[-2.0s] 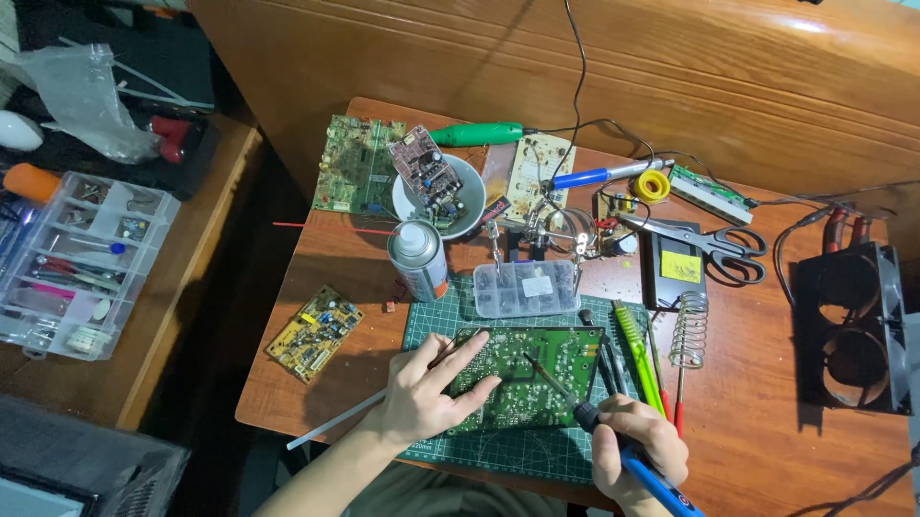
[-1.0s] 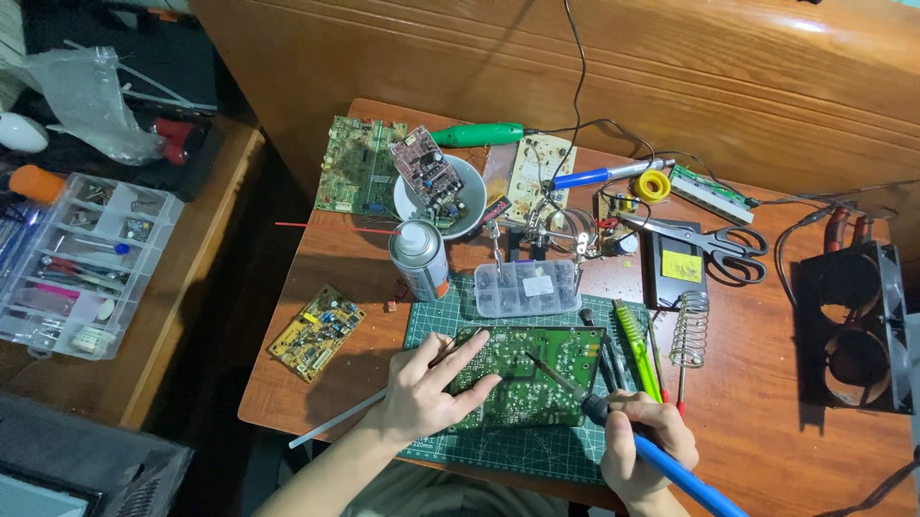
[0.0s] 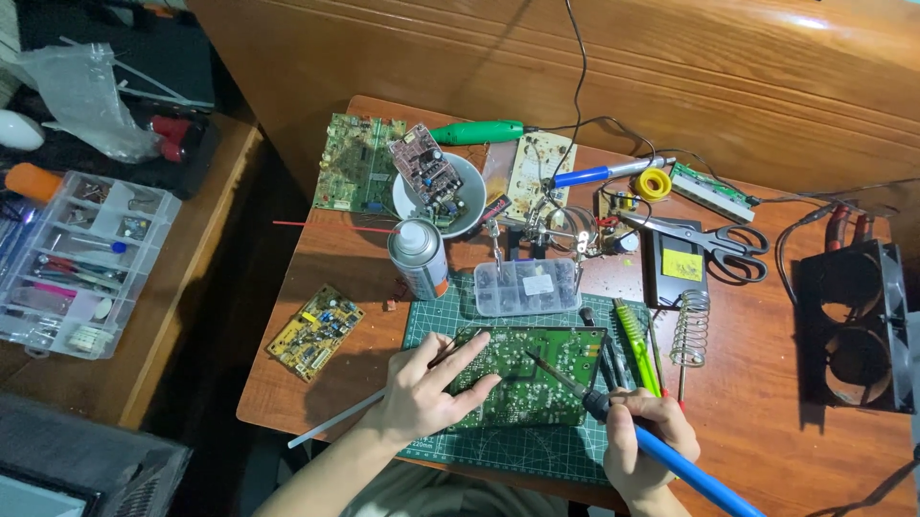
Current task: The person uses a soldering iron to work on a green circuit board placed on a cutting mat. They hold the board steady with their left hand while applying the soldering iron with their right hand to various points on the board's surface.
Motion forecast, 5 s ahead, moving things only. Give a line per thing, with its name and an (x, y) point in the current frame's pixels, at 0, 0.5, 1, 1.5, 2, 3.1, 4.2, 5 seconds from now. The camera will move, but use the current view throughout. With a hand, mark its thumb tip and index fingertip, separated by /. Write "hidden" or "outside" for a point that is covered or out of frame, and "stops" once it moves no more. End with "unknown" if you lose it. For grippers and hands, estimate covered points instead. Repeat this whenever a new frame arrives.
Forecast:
blue soldering iron with digital display: (640, 437) (639, 440) (628, 442) (628, 444) (627, 445) (622, 444) (624, 443) (634, 446)
right hand: (620, 404)/(622, 415) (621, 408)/(621, 413) (609, 414)/(611, 415) (608, 415)/(610, 416) (607, 415)/(608, 414) (599, 415)/(602, 416) (604, 418)/(607, 413) (620, 419)/(619, 415)

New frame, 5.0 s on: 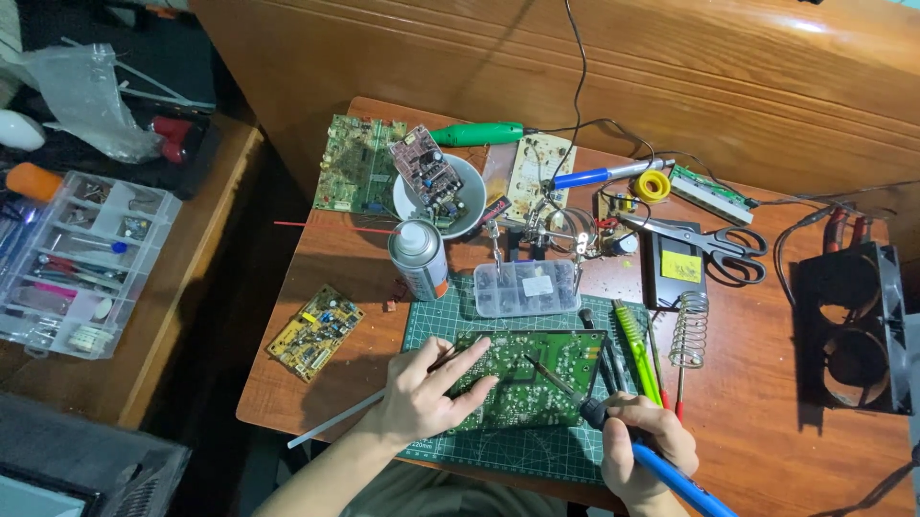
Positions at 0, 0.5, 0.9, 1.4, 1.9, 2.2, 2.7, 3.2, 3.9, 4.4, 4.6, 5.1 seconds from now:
right hand: (619, 420)/(618, 416) (625, 419)/(624, 417) (622, 417)/(620, 415) (629, 416)/(628, 414) (624, 414)/(621, 416) (624, 413)/(622, 416) (618, 414)/(618, 415) (605, 411)/(607, 412) stops

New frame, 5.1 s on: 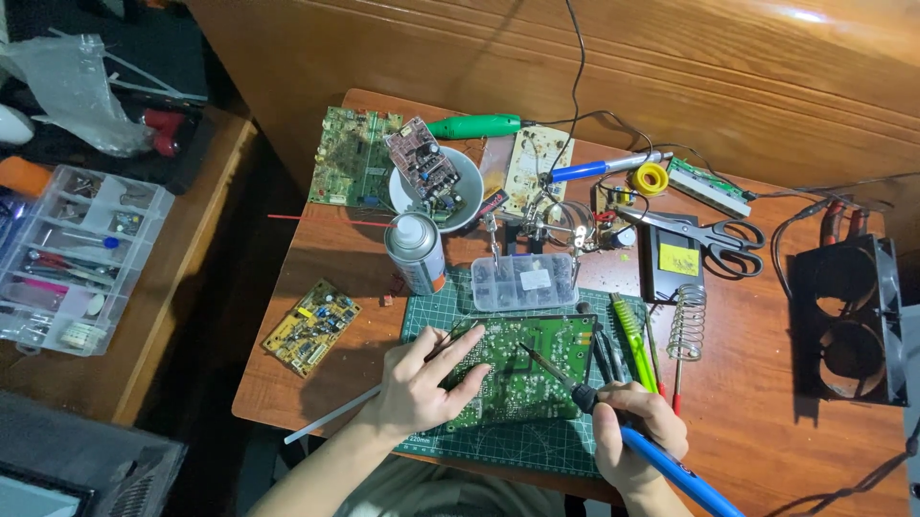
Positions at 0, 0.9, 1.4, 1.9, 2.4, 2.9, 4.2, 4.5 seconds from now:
blue soldering iron with digital display: (627, 434) (629, 436) (630, 441) (622, 437) (620, 433) (622, 437) (722, 493) (716, 494)
left hand: (485, 365)/(482, 332) (487, 369)/(483, 338) (486, 372)/(483, 339) (485, 361)/(480, 327) (485, 361)/(480, 327) (486, 362)/(480, 328) (476, 347)/(471, 316) (479, 348)/(474, 317)
right hand: (602, 402)/(606, 403) (611, 408)/(611, 407) (613, 416)/(615, 413) (599, 409)/(600, 410) (593, 405)/(596, 407) (599, 411)/(603, 408) (687, 449)/(683, 463) (683, 452)/(680, 462)

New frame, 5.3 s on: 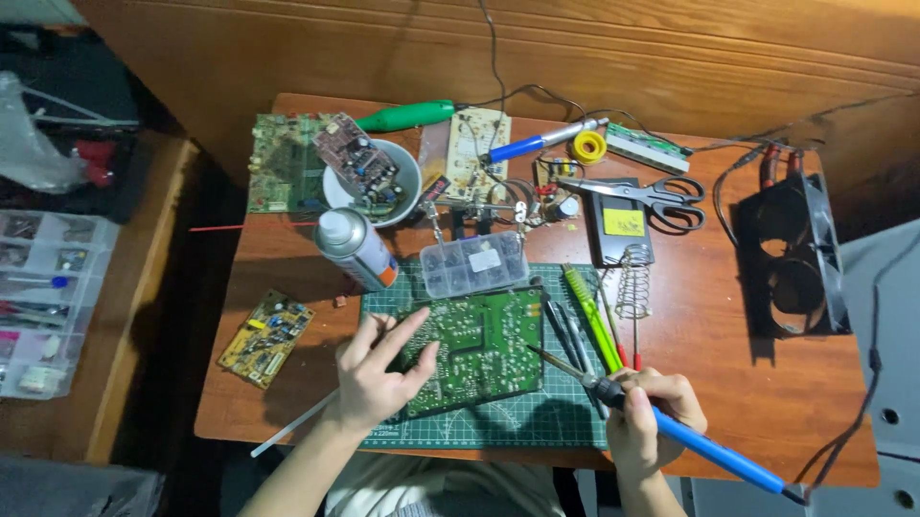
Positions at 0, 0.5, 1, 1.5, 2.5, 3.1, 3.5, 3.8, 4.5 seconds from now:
blue soldering iron with digital display: (655, 419) (598, 392) (594, 388) (589, 397) (591, 404) stops
right hand: (633, 389)/(626, 393) (580, 368)/(575, 366) (575, 363)/(571, 367) (567, 372)/(565, 373) (572, 378)/(570, 376) (571, 378)/(567, 375) (568, 377)/(566, 373) (574, 378)/(571, 373) (566, 384)/(565, 379)

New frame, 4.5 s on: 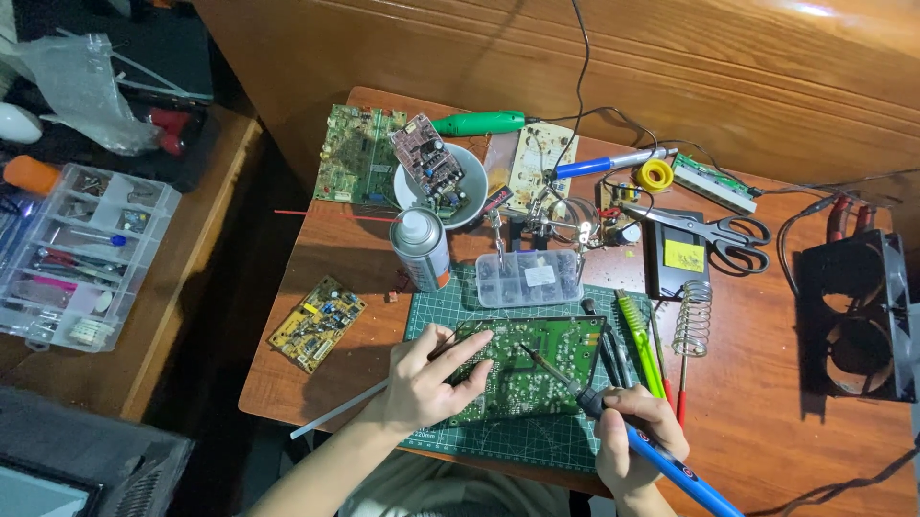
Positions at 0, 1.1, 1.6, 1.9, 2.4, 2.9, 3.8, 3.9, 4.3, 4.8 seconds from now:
blue soldering iron with digital display: (631, 438) (628, 436) (620, 438) (619, 435) (623, 435) (622, 436) (647, 420) stops
right hand: (613, 410)/(610, 405) (615, 410)/(613, 403) (600, 409)/(603, 406) (603, 409)/(604, 404) (606, 410)/(607, 401) (606, 410)/(607, 400) (624, 384)/(629, 405) (621, 386)/(627, 406) (620, 388)/(623, 404) (629, 395)/(622, 399)

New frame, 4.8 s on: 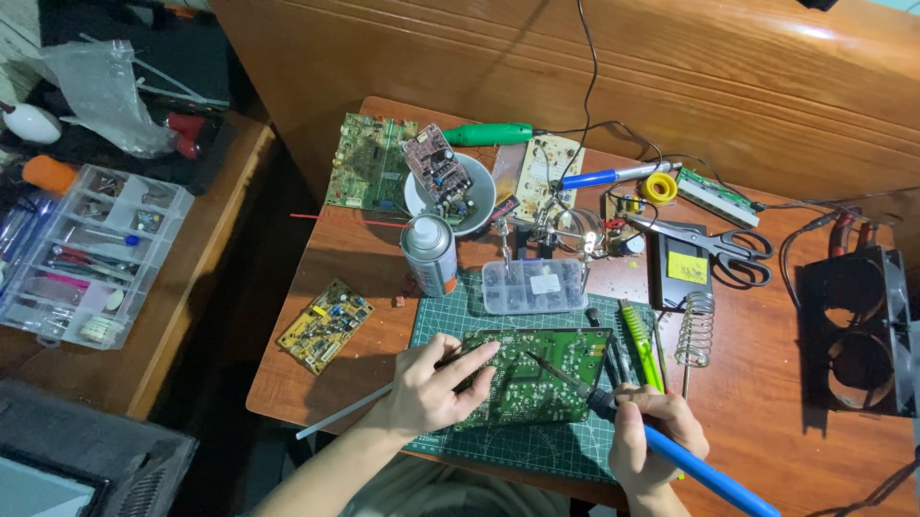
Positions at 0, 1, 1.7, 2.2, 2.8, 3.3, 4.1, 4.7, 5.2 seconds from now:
blue soldering iron with digital display: (648, 435) (629, 445) (629, 445) (627, 444) (621, 446) (617, 441) (641, 441) (658, 409) (652, 421)
right hand: (633, 404)/(626, 408) (607, 422)/(608, 410) (606, 421)/(609, 409) (606, 417)/(607, 409) (599, 420)/(600, 412) (592, 416)/(595, 411) (630, 410)/(623, 412) (617, 401)/(626, 378) (620, 403)/(622, 390)

